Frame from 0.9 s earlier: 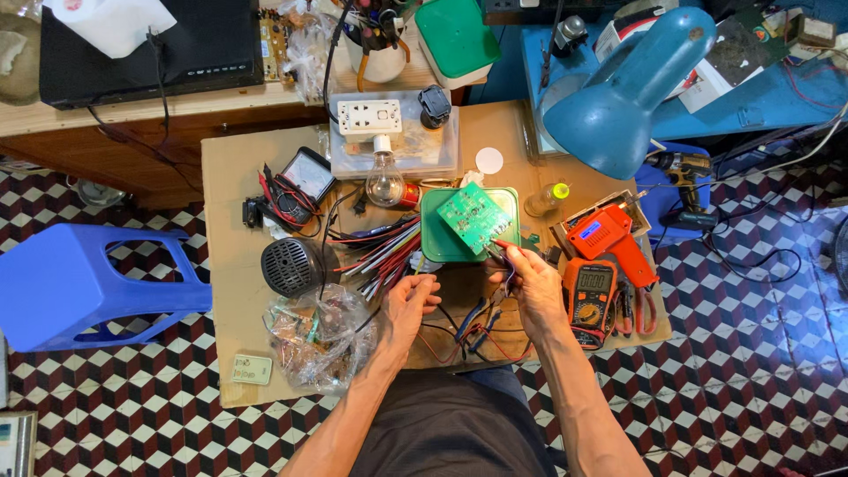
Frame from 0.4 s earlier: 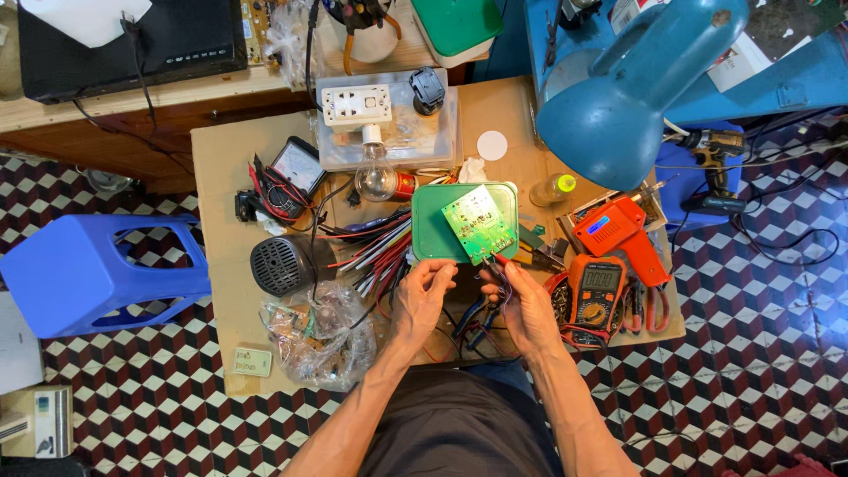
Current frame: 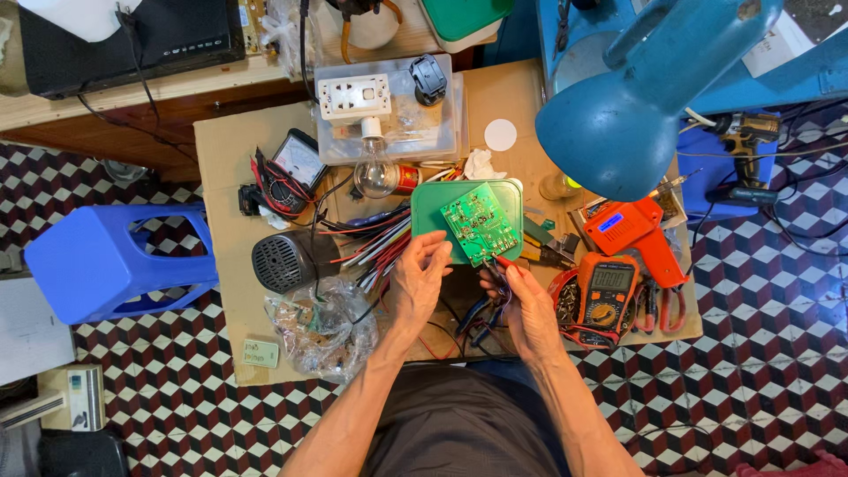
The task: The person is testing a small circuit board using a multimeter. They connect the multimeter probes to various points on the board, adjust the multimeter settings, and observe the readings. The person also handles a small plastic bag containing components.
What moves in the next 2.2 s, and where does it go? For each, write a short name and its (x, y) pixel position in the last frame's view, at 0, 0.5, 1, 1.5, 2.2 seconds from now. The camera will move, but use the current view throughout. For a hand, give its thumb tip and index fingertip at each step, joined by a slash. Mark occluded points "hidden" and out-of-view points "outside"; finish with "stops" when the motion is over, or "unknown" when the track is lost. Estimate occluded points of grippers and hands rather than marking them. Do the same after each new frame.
green circuit board with attached leads: (480, 224) (490, 217) (489, 204) (490, 208) (507, 196)
left hand: (446, 245)/(443, 236) (463, 227)/(458, 223) (458, 217)/(453, 204) (462, 230)/(452, 215) (486, 219)/(468, 209)
right hand: (512, 270)/(495, 261) (516, 267)/(497, 261) (512, 266)/(496, 251) (547, 255)/(518, 249) (566, 230)/(538, 228)

